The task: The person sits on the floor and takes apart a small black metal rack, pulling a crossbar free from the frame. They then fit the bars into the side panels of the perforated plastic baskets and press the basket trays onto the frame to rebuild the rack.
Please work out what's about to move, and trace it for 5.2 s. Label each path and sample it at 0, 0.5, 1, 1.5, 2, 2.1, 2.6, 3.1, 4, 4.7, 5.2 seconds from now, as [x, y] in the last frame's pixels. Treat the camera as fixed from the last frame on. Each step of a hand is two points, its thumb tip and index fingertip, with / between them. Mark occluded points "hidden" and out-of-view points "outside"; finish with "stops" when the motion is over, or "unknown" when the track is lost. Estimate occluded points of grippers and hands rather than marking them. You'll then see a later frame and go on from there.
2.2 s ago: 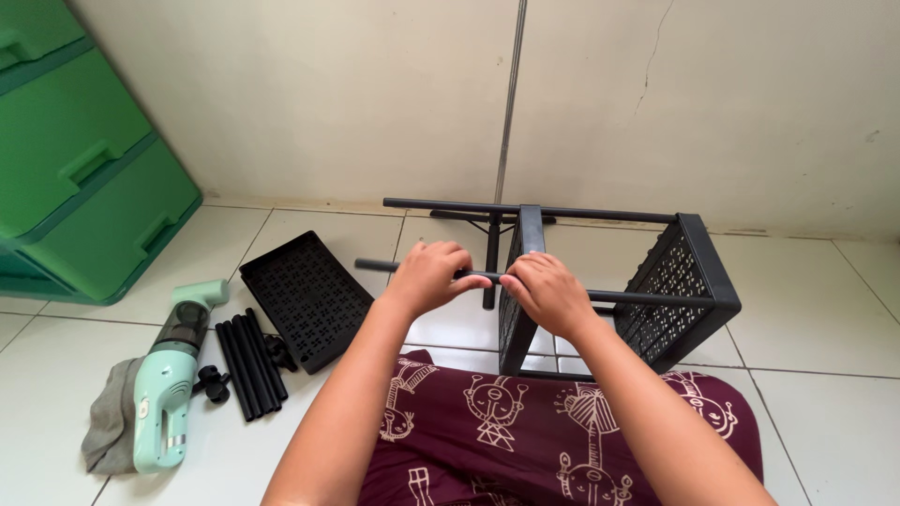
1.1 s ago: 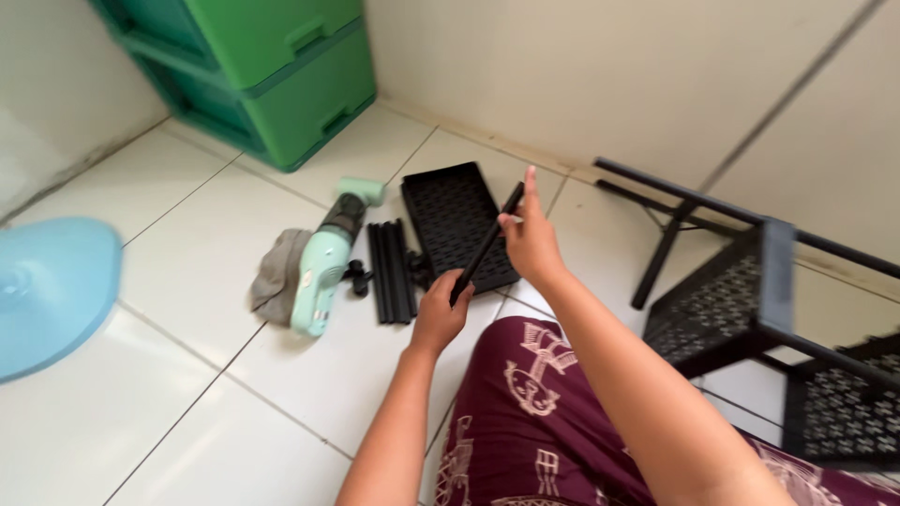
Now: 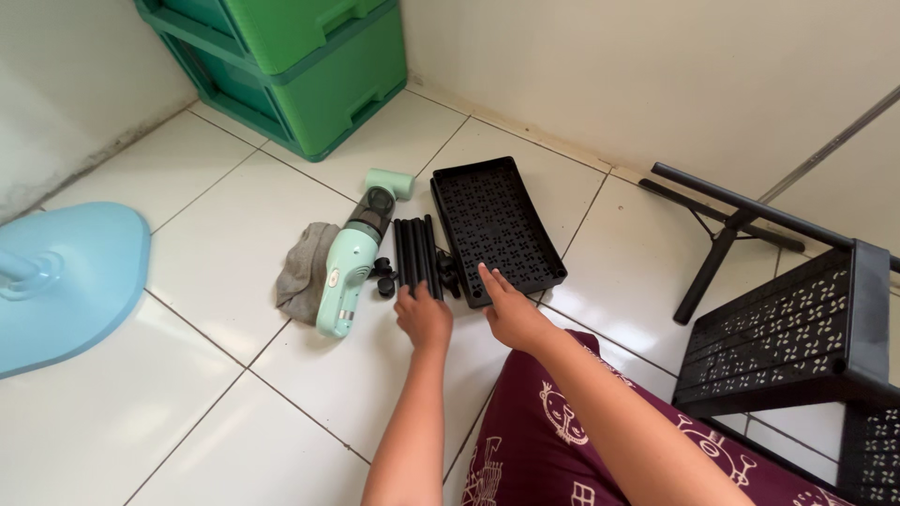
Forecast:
black tube rod: [745, 204] [745, 204] [745, 204] [745, 204] [696, 243] [704, 245] [695, 249] [703, 248] [702, 264] [702, 271] [717, 273]
black rack with perforated baskets: [816, 344] [816, 344] [816, 344] [859, 390] [868, 410] [868, 410] [872, 415] [866, 414] [876, 429] [877, 433] [890, 432]
left hand: [436, 296]/[421, 275] [523, 286]/[520, 267] [679, 287]/[682, 263] [799, 291]/[801, 259] [834, 275]/[801, 262] [841, 289]/[810, 271] [838, 291]/[791, 272] [798, 269]/[755, 253] [765, 255]/[724, 257] [758, 255]/[717, 264] [756, 294]/[727, 272]
right hand: [488, 311]/[483, 264] [528, 298]/[531, 255] [742, 271]/[787, 223] [840, 281]/[862, 254] [839, 293]/[840, 283] [839, 291]/[839, 283] [850, 296]/[844, 286] [822, 304]/[809, 276] [745, 288]/[769, 283] [757, 295]/[767, 300] [761, 295]/[783, 285]

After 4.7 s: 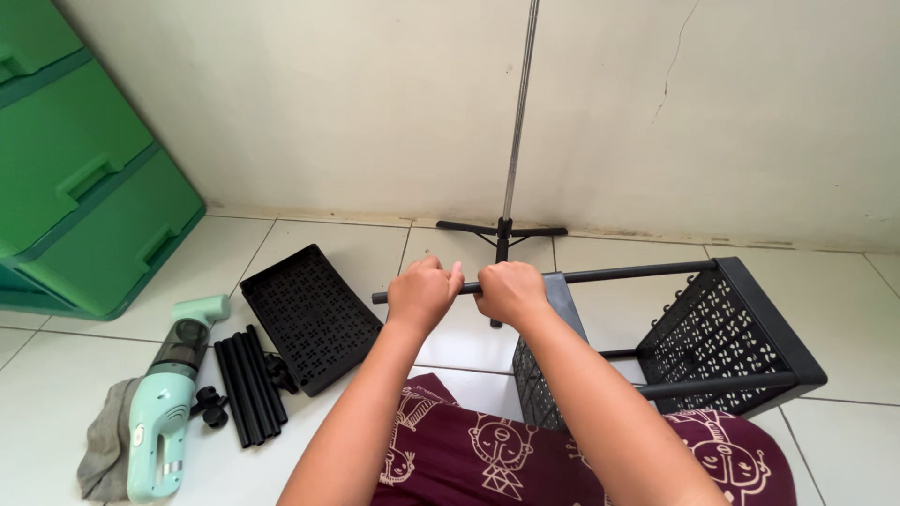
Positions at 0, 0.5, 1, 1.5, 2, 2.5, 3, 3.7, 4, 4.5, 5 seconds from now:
left hand: [460, 268]/[444, 284] [467, 298]/[441, 289] [464, 291]/[445, 299] [473, 294]/[446, 300] [475, 298]/[449, 295] [508, 295]/[485, 287] [511, 291]/[489, 286] [515, 287]/[491, 286] [517, 287]/[491, 289] stops
right hand: [485, 294]/[494, 295] [468, 297]/[472, 285] [464, 297]/[469, 292] [467, 300]/[473, 287] [515, 303]/[523, 280] [524, 296]/[526, 282] [525, 294]/[533, 281] [542, 291]/[541, 278] stops

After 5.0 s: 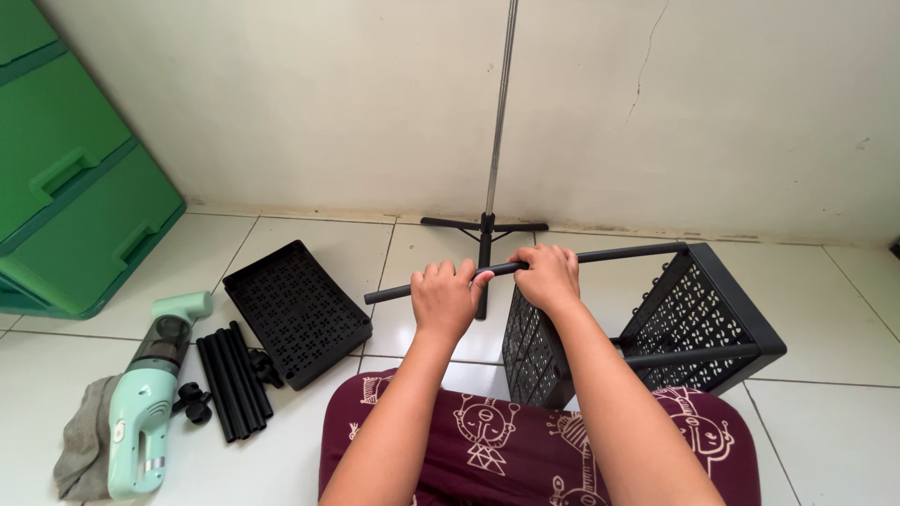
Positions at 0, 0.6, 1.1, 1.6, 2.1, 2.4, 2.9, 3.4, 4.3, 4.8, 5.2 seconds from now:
left hand: [490, 274]/[466, 276] [488, 274]/[464, 278] [487, 275]/[463, 278] [492, 276]/[459, 275] [497, 274]/[470, 269] [518, 262]/[493, 266] [522, 250]/[490, 270] [515, 250]/[488, 276] [508, 247]/[492, 276] [508, 243]/[491, 270] [513, 252]/[489, 267]

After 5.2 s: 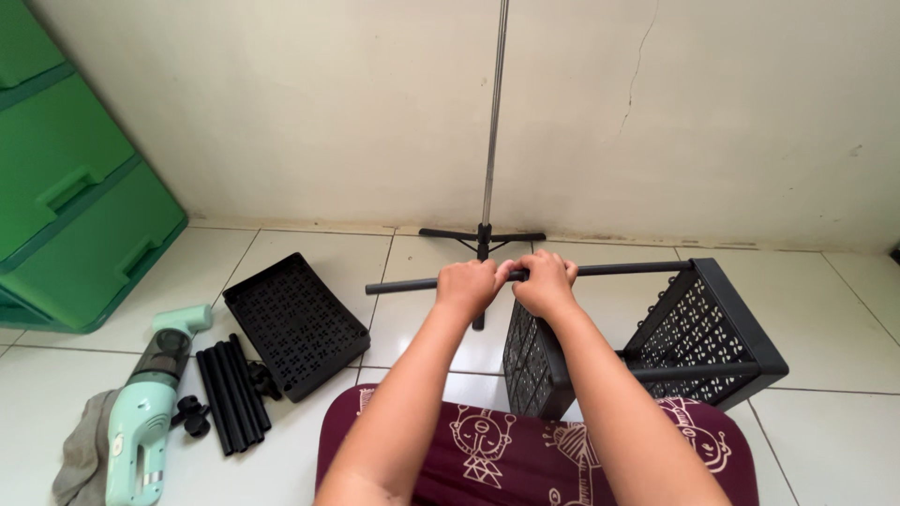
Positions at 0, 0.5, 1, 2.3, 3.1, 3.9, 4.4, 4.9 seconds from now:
left hand: [510, 263]/[487, 277] [462, 292]/[432, 280] [442, 286]/[433, 285] [450, 296]/[429, 293] [425, 293]/[432, 291] [446, 291]/[430, 285] [478, 291]/[449, 287] [477, 288]/[448, 305]

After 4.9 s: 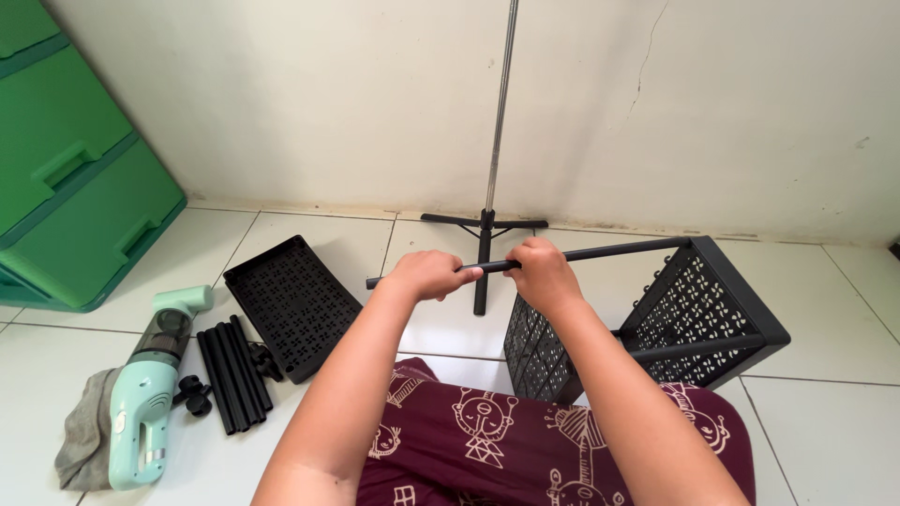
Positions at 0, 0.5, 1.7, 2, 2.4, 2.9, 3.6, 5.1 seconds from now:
black tube rod: [444, 273] [441, 273] [315, 284] [256, 316] [199, 364] [200, 366] hidden hidden
black rack with perforated baskets: [640, 319] [639, 321] [576, 325] [576, 325] [576, 325] [576, 325] [576, 325] [605, 307]
left hand: [481, 271]/[452, 288] [463, 284]/[435, 287] [322, 328]/[310, 324] [281, 371]/[263, 357] [236, 405]/[205, 400] [255, 395]/[225, 384] [383, 340]/[376, 318] [530, 291]/[505, 272]
right hand: [507, 270]/[511, 261] [499, 270]/[499, 257] [339, 347]/[324, 290] [293, 369]/[278, 328] [279, 394]/[268, 359] [292, 384]/[285, 347] [393, 336]/[388, 306] [518, 244]/[526, 272]

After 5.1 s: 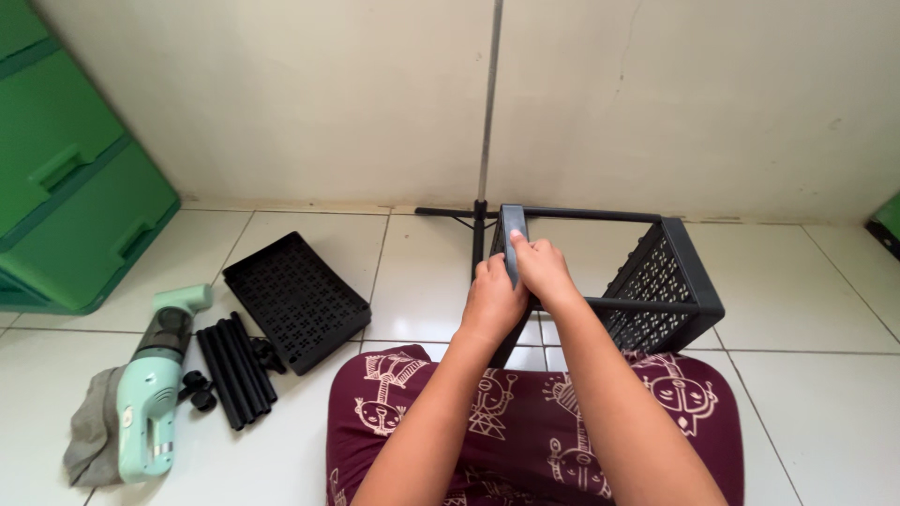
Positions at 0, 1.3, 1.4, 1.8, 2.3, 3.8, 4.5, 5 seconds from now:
black rack with perforated baskets: [598, 285] [527, 286] [528, 286] [527, 288] [529, 285] [534, 287] stops
left hand: [526, 272]/[501, 256] [455, 244]/[424, 234] [455, 244]/[425, 236] [452, 245]/[423, 239] [448, 244]/[421, 240] [447, 223]/[425, 227] [451, 224]/[428, 233] [453, 225]/[430, 233]
right hand: [513, 228]/[521, 255] [446, 297]/[450, 289] [446, 298]/[449, 289] [447, 299]/[453, 289] [443, 300]/[458, 289] [467, 236]/[467, 196] [447, 223]/[447, 208] [452, 218]/[449, 206]

